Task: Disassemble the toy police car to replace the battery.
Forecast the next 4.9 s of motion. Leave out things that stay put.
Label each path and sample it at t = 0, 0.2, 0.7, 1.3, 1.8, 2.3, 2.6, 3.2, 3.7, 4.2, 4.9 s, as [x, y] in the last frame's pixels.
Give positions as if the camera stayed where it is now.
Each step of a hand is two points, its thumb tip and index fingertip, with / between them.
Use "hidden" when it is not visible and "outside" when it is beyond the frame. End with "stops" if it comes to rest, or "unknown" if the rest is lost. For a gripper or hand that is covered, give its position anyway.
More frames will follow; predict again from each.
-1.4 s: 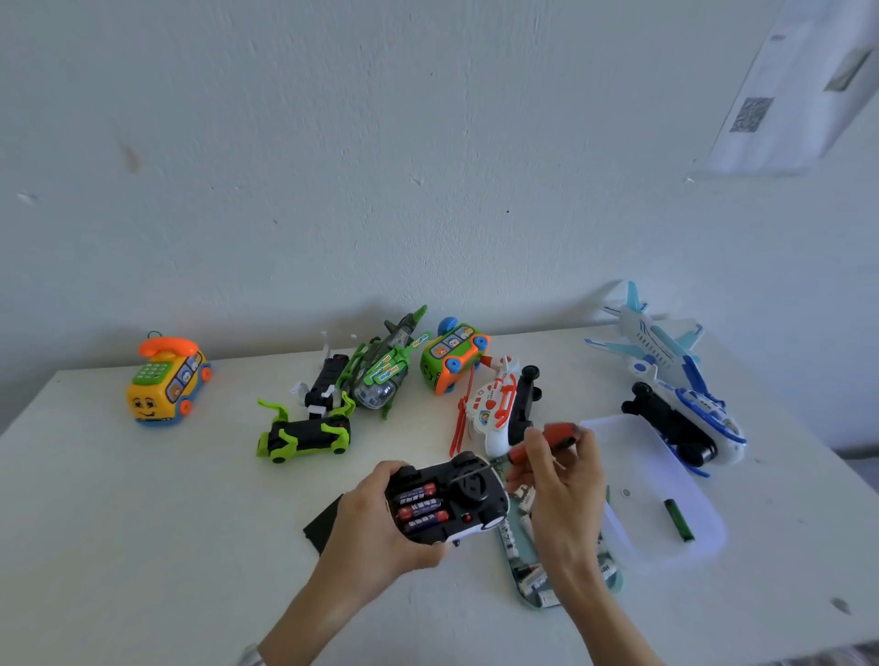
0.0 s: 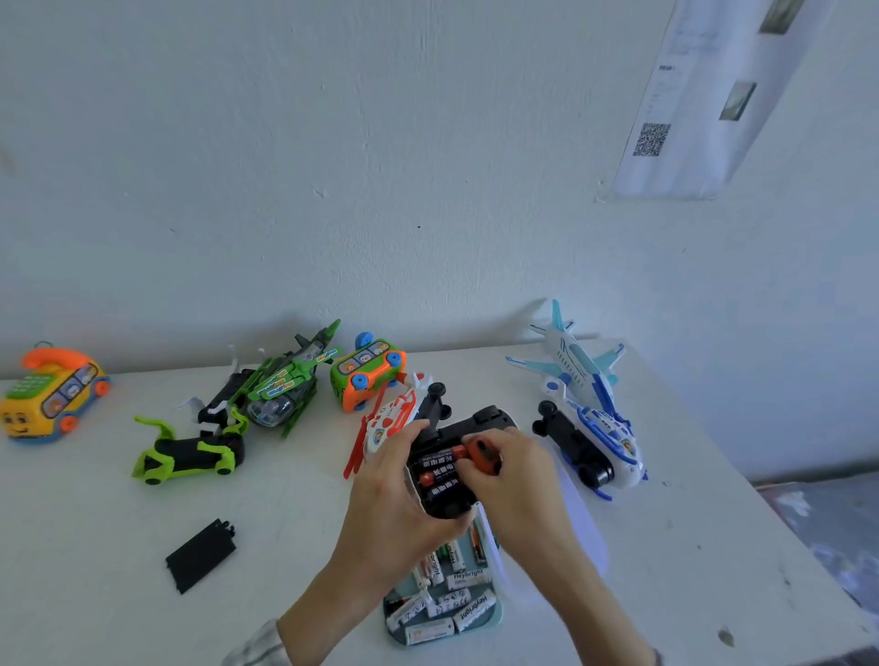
white toy police car: [457, 460] [456, 449] [448, 447] [471, 457] [472, 450] [464, 448] [453, 444] [448, 439] [432, 436] [484, 468] [496, 490]
red-handled screwdriver: [479, 455] [480, 446] [539, 491] [550, 412] [545, 418] [550, 429] [506, 430] [480, 434] [543, 486] [546, 359] [475, 383]
purple and red battery: [441, 457] [440, 450] [530, 539] [509, 530] stops
purple and red battery: [444, 486] [437, 478] [428, 473] [452, 481] [453, 475] [450, 472] [446, 465] [443, 459] [538, 540] [521, 522] [521, 522]
purple and red battery: [438, 474] [432, 465] [423, 459] [446, 468] [448, 462] [439, 457] [435, 453] [430, 450] [411, 445] [456, 461] [470, 477]
left hand: [472, 513]/[431, 424] [466, 498]/[429, 418] [449, 509]/[417, 418] [475, 515]/[440, 429] [475, 509]/[442, 425] [467, 505]/[433, 418] [465, 497]/[428, 411] [463, 483]/[424, 410] [441, 492]/[402, 412] [474, 518]/[460, 426] [491, 533]/[480, 435]
right hand: [462, 455]/[455, 461] [446, 453]/[460, 458] [529, 520]/[543, 512] [543, 366]/[548, 394] [547, 374]/[553, 405] [560, 397]/[558, 418] [485, 449]/[489, 451] [439, 444]/[458, 448] [529, 522]/[548, 512] [545, 306]/[551, 348] [443, 349]/[469, 363]

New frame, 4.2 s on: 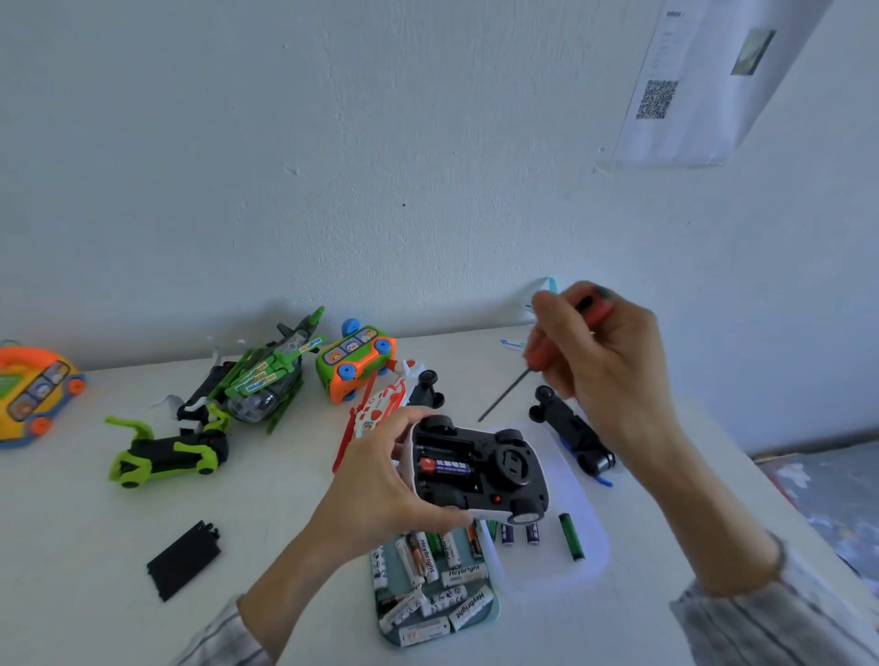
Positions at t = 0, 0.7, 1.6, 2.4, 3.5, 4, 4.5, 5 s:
white toy police car: [477, 471] [490, 496] [469, 479] [289, 376] [220, 590] [264, 585] [236, 601] [246, 591]
red-handled screwdriver: [541, 357] [460, 387] [456, 416] [462, 430] [293, 499] stops
purple and red battery: [445, 466] [460, 483] [443, 452] [544, 530] stops
green battery: hidden hidden hidden [426, 469] [426, 469] [435, 466] [253, 559] [212, 598]
left hand: [466, 526]/[449, 425] [485, 544]/[472, 434] [462, 524]/[451, 429] [300, 439]/[242, 353] outside/[186, 566] outside/[229, 566] [244, 660]/[212, 565] [245, 655]/[218, 560]
right hand: [540, 293]/[548, 340] [424, 346]/[455, 361] [432, 440]/[449, 435] [461, 440]/[454, 427] [429, 487]/[433, 445] [413, 483]/[440, 442] [247, 572]/[254, 547] [220, 571]/[231, 564]

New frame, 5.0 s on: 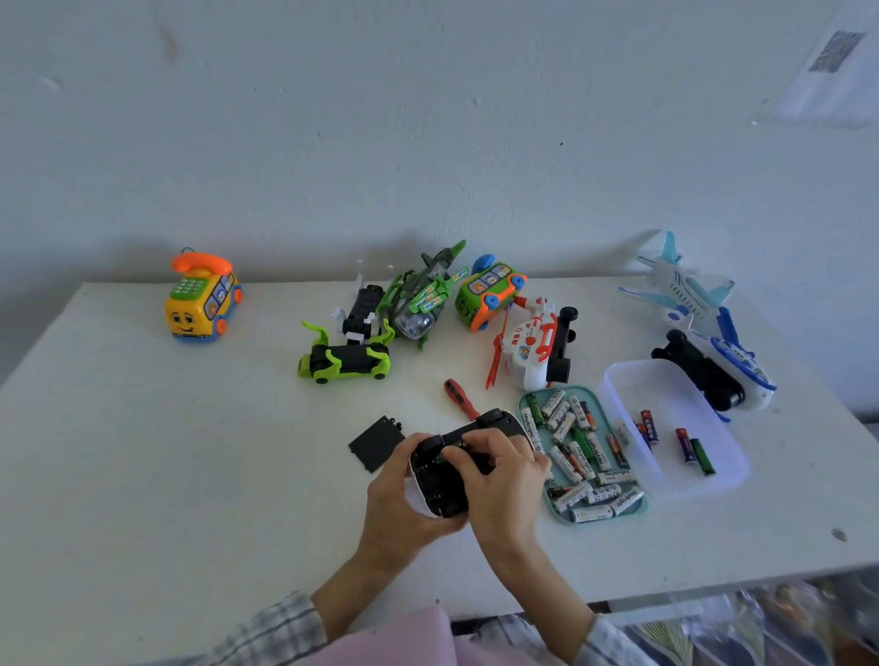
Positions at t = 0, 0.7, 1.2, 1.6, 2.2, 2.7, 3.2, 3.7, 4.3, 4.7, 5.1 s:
green battery: [446, 463] [435, 460] [432, 450] [436, 450] [436, 449] [438, 454] [430, 460] [442, 457] [437, 454] stops
green battery: [585, 446] [585, 446] [585, 446] [582, 433] [578, 412] [470, 447] [458, 458] [448, 469] [441, 466] stops
green battery: [536, 411] [536, 411] [536, 411] [536, 411] [536, 411] [536, 411] [536, 411] [536, 411] [540, 401] [544, 393] [548, 386]
right hand: [447, 444]/[457, 440] [443, 447]/[454, 454] [440, 451]/[442, 452] [594, 446]/[582, 455] [568, 418]/[578, 410] [459, 458]/[469, 448] [423, 474]/[420, 484] [426, 482]/[477, 407] [517, 404]/[525, 404] [543, 398]/[540, 407] [540, 391]/[548, 385]

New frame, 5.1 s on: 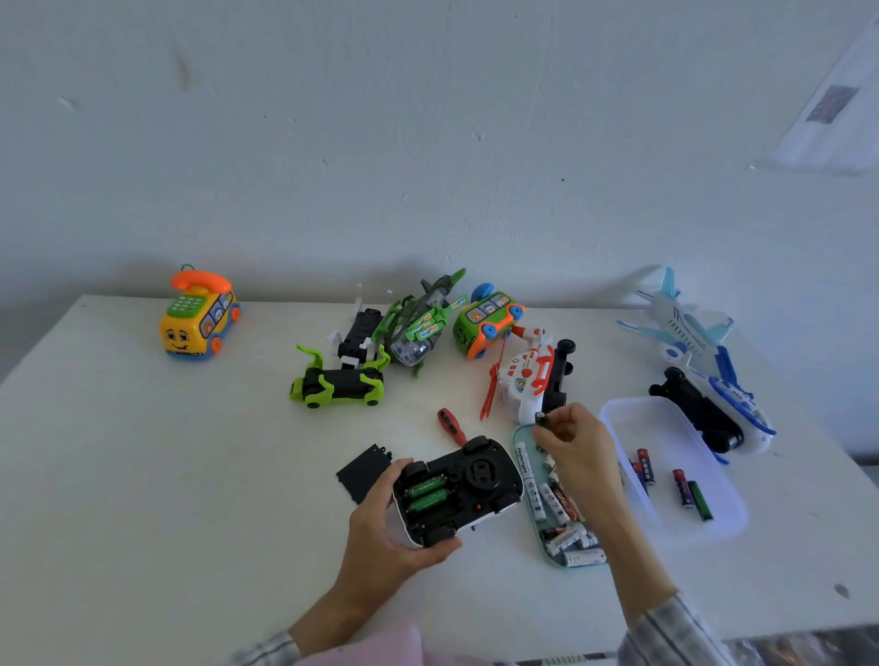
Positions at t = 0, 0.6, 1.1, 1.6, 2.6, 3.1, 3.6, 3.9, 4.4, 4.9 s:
white toy police car: [456, 493] [451, 492] [455, 495] [453, 491] [282, 438] [355, 459] [379, 467] [383, 464] [375, 450] [353, 424]
black battery cover: [364, 472] [364, 472] [364, 472] [364, 472] [389, 463] [369, 442] [370, 466] [373, 464] [360, 450] [328, 426]
green battery: [426, 486] [426, 487] [429, 491] [425, 488] [244, 440] [325, 448] hidden hidden hidden hidden
green battery: [429, 500] [426, 500] [428, 506] [423, 504] [242, 455] [323, 468] hidden hidden hidden hidden
green battery: [543, 422] [445, 506] [437, 522] [428, 520] [256, 466] [341, 480] hidden hidden hidden hidden
left hand: [462, 541]/[421, 465] [460, 541]/[425, 463] [470, 547]/[428, 465] [460, 533]/[429, 460] [296, 492]/[248, 422] [380, 508]/[337, 418] [407, 533]/[367, 419] [412, 530]/[370, 415] [401, 522]/[362, 407] [362, 497]/[333, 388]
right hand: [535, 427]/[543, 420] [446, 493]/[462, 501] [443, 492]/[460, 513] [442, 489]/[459, 534] [398, 482]/[393, 450] [384, 466]/[356, 425] [391, 473]/[360, 447] [393, 468]/[364, 451] [387, 461]/[353, 437] [356, 510]/[320, 432]

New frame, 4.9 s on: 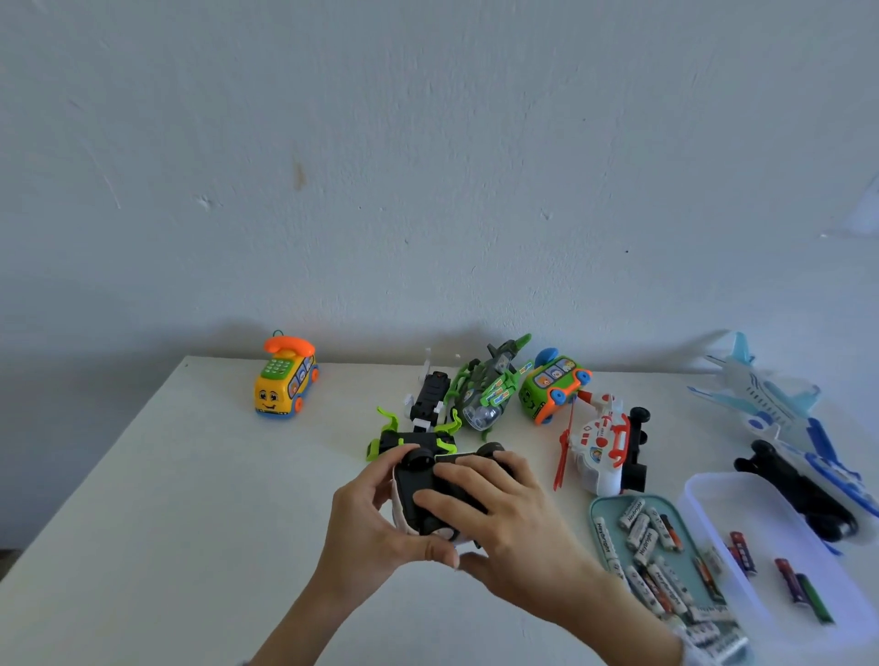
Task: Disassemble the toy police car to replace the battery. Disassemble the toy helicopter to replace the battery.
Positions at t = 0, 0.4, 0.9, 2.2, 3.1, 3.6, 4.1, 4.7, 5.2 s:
white toy police car: [450, 494] [394, 470] [326, 376] [321, 384] stops
black battery cover: [427, 496] [353, 469] hidden hidden hidden hidden hidden hidden hidden
white and black robot dog: [430, 398] [430, 398] [430, 398] [430, 398] [419, 377] [386, 441] [474, 533] [488, 549] [480, 551]
white vented battery cover: hidden hidden hidden hidden hidden [364, 445] [465, 530] [494, 548] [490, 549]
left hand: [465, 572]/[425, 455] [385, 541]/[377, 437] [288, 390]/[274, 358] [287, 390]/[273, 346] [339, 492]/[340, 484] [373, 460]/[340, 371] [445, 551]/[452, 515] [480, 595]/[475, 502] [476, 585]/[471, 513]
right hand: [448, 583]/[416, 501] [400, 506]/[375, 467] [307, 384]/[353, 333] [329, 378]/[349, 373] [431, 360]/[425, 366] [436, 389]/[423, 389] [502, 490]/[507, 489] [496, 569]/[491, 511] [478, 575]/[482, 521]

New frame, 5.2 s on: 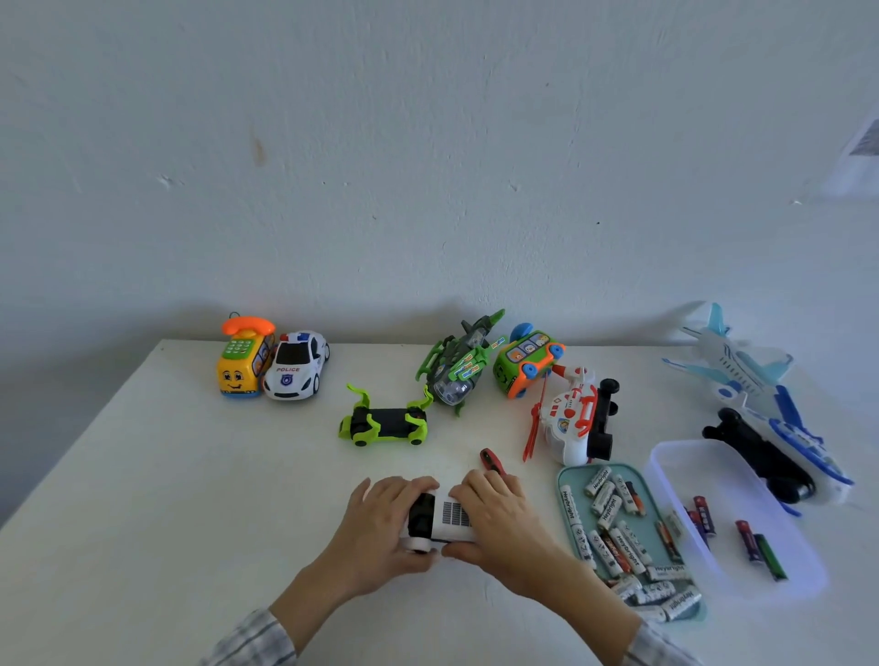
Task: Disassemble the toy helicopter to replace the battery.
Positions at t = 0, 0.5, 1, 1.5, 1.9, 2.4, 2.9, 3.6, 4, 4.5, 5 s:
white and black robot dog: [446, 520] [443, 520] [443, 518] [445, 519] [439, 513] [453, 522] [473, 517] [631, 482] [675, 483] [662, 465] [652, 459]
white vented battery cover: [455, 518] [453, 519] [452, 517] [454, 516] [454, 506] [464, 482] stops
small orange and black battery: hidden hidden hidden hidden hidden [453, 508] [479, 506] [618, 488] [712, 476] [760, 436] hidden
left hand: [440, 552]/[437, 484] [438, 554]/[432, 490] [436, 551]/[432, 488] [437, 557]/[435, 492] [441, 546]/[433, 480] [441, 545]/[436, 485] [474, 540]/[471, 502] [643, 509]/[641, 459] [694, 506]/[689, 460] [682, 495]/[670, 458] [678, 487]/[657, 449]
right hand: [439, 542]/[448, 491] [436, 544]/[450, 493] [436, 545]/[447, 492] [429, 537]/[454, 510] [426, 527]/[440, 482] [448, 473]/[457, 449] [488, 496]/[493, 479] [658, 475]/[665, 468] [707, 471]/[688, 455] [758, 429]/[752, 433] [726, 461]/[724, 470]

